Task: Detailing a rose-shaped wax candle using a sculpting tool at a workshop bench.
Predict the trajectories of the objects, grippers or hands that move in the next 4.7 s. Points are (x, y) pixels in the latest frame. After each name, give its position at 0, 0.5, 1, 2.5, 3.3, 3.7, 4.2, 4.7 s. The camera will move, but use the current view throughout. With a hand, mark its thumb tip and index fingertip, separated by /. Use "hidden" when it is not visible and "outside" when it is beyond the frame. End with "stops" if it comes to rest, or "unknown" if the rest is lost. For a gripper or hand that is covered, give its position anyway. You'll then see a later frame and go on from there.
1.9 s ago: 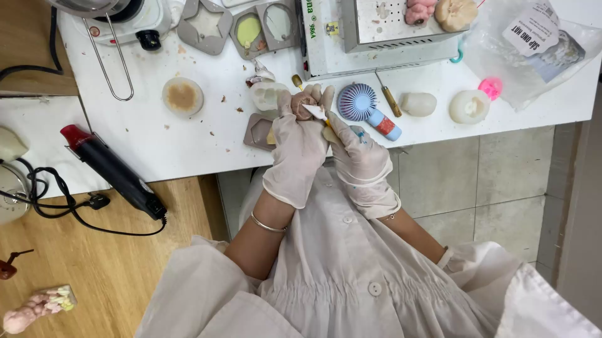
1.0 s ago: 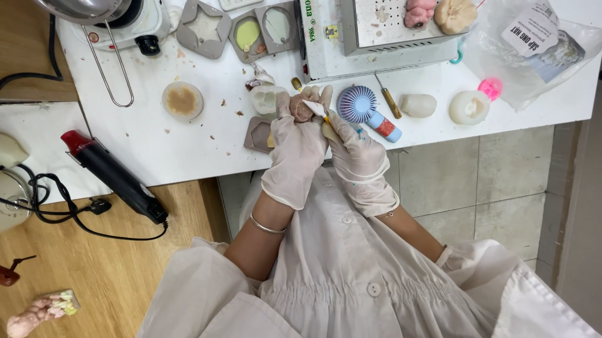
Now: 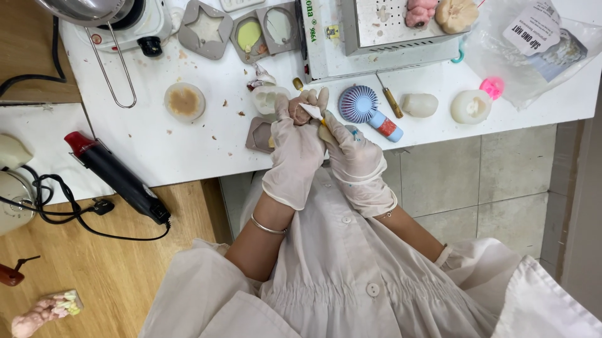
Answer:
yellow sculpting tool with flat blade: (323, 121) (335, 115) (325, 122) (323, 136) (329, 126) (327, 125) (324, 130) (324, 131)
left hand: (276, 99)/(304, 102) (278, 92)/(304, 89) (280, 92)/(297, 97) (293, 91)/(303, 106) (282, 88)/(295, 93) (286, 85)/(294, 98) (287, 86)/(296, 104) (286, 84)/(298, 97)
right hand: (322, 131)/(328, 113) (341, 122)/(332, 119) (336, 131)/(329, 117) (327, 144)/(327, 132) (337, 132)/(328, 122) (336, 132)/(328, 123) (333, 139)/(327, 126) (336, 140)/(328, 127)

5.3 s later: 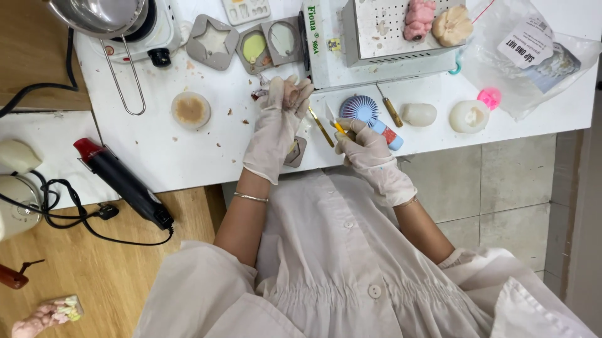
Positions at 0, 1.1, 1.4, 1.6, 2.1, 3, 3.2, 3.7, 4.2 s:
brown rose-shaped wax candle: (292, 95) (301, 89) (301, 90) (303, 89) (300, 87) (295, 94) stops
yellow sculpting tool with flat blade: (339, 128) (316, 125) (315, 126) (317, 125) (316, 125) (327, 111) (319, 120) stops
left hand: (278, 82)/(295, 80) (283, 76)/(310, 76) (282, 76)/(310, 74) (283, 76)/(301, 93) (280, 77)/(303, 87) (272, 82)/(292, 98) (271, 81)/(290, 96) (275, 84)/(298, 87) (276, 82)/(293, 93)
right hand: (339, 139)/(336, 124) (319, 137)/(317, 120) (317, 137)/(318, 122) (319, 136)/(319, 118) (320, 137)/(318, 121) (326, 118)/(330, 101) (319, 125)/(323, 109) (324, 124)/(325, 107) (324, 127)/(327, 111)

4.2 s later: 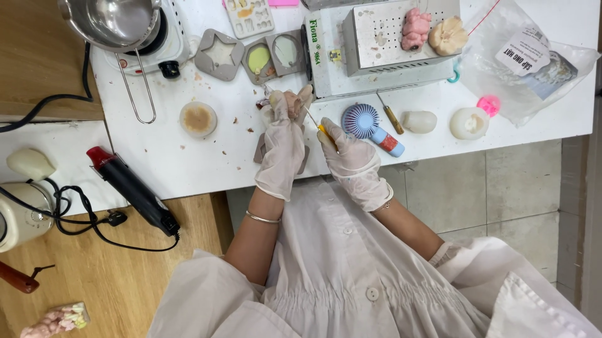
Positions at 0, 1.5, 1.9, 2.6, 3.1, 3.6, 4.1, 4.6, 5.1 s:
brown rose-shaped wax candle: (293, 103) (338, 38) (338, 46) (297, 57) (297, 57) (297, 57) (297, 57) (297, 57) (268, 47)
yellow sculpting tool with flat blade: (322, 129) (270, 172) stops
wooden-handled awl: (391, 117) (391, 117) (391, 117) (391, 117) (391, 117) (391, 117) (391, 117) (343, 143) (377, 158)
blue handheld mini fan: (368, 126) (360, 140) (349, 142) (331, 155) stops
left hand: (275, 95)/(292, 105) (365, 54)/(349, 11) (357, 65)/(353, 21) (359, 66)/(348, 5) (376, 130)/(382, 115) (391, 154)/(395, 138) (302, 182)/(293, 173) (324, 91)/(288, 56) (283, 57)/(252, 18)
right hand: (323, 136)/(325, 121) (374, 164)/(371, 151) (374, 159)/(371, 147) (416, 151)/(415, 139) (516, 125)/(522, 115) (441, 87)/(438, 81) (377, 132)/(384, 133) (340, 142)/(344, 141) (370, 162)/(375, 158)

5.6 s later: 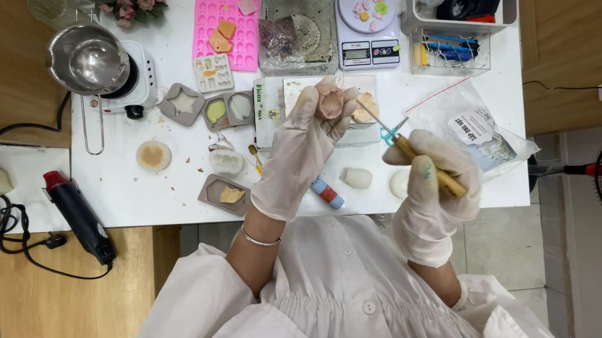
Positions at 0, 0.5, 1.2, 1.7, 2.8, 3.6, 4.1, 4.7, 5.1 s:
brown rose-shaped wax candle: (329, 103) (337, 111) (339, 115) (343, 116) (385, 170) (403, 191) (407, 196) (401, 184) (360, 170)
wooden-handled awl: (414, 155) (394, 163) (391, 166) (392, 167) hidden hidden hidden hidden hidden
left hand: (307, 95)/(331, 89) (316, 103)/(334, 85) (317, 105)/(338, 96) (327, 106)/(339, 86) (400, 208)/(400, 141) (411, 221)/(420, 159) (413, 229)/(422, 163) (414, 226)/(412, 145) (380, 196)/(376, 146)
right hand: (425, 160)/(425, 151) (394, 164)/(398, 148) (391, 166)/(395, 150) (390, 166)/(393, 151) (391, 175)/(389, 163) (404, 177)/(401, 164) (395, 187)/(400, 166) (417, 173)/(403, 179) (377, 197)/(372, 184)

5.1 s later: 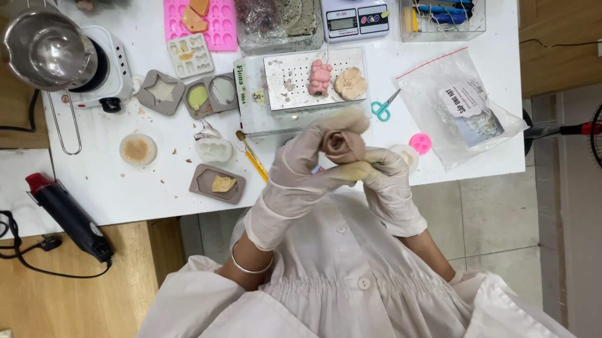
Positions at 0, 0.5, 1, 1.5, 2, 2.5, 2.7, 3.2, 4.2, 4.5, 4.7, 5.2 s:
brown rose-shaped wax candle: (343, 146) (235, 115) (263, 113) (347, 79) (375, 55) (387, 52) (396, 42) (392, 51) (388, 55) (386, 60) (389, 59) (397, 52)
wooden-handled awl: hidden (365, 154) (385, 115) (380, 106) stops
left hand: (366, 173)/(358, 119) (230, 108)/(231, 89) (259, 105)/(260, 89) (349, 66)/(342, 63) (378, 47)/(368, 48) (392, 47)/(382, 45) (401, 37)/(390, 38) (398, 47)/(385, 47) (393, 47)/(377, 52) (393, 50)/(374, 58) (396, 50)/(377, 57) (403, 46)/(388, 48)
right hand: (364, 171)/(358, 158) (368, 156)/(363, 154) (386, 117)/(386, 108) (480, 3)/outside outside (428, 3)/(432, 7) outside outside outside outside outside outside

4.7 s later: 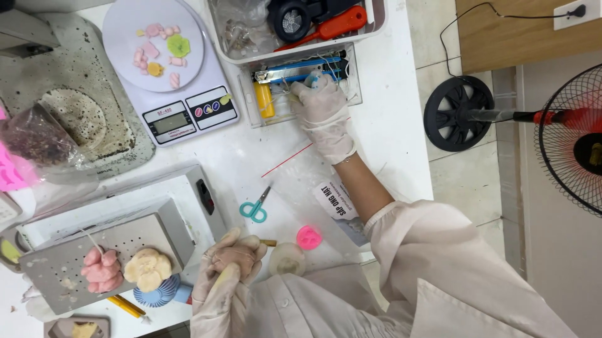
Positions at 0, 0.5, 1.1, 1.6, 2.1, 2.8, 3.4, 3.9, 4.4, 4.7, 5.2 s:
brown rose-shaped wax candle: (234, 261) (234, 268) (218, 309) outside outside outside outside outside outside outside outside
small teal scissors: (256, 207) (256, 207) (256, 207) (256, 207) (256, 207) (256, 207) (256, 207) (297, 207) outside outside outside
white candle wick: hidden hidden (314, 100) outside outside outside outside outside outside outside outside
left hand: (233, 263)/(232, 237) (234, 270)/(234, 242) (216, 316)/(218, 274) outside outside outside outside outside outside outside outside
right hand: (290, 99)/(293, 90) (299, 101)/(305, 90) (315, 128)/(321, 122) outside outside outside (278, 271)/(287, 262) (289, 221)/(304, 218) outside outside outside

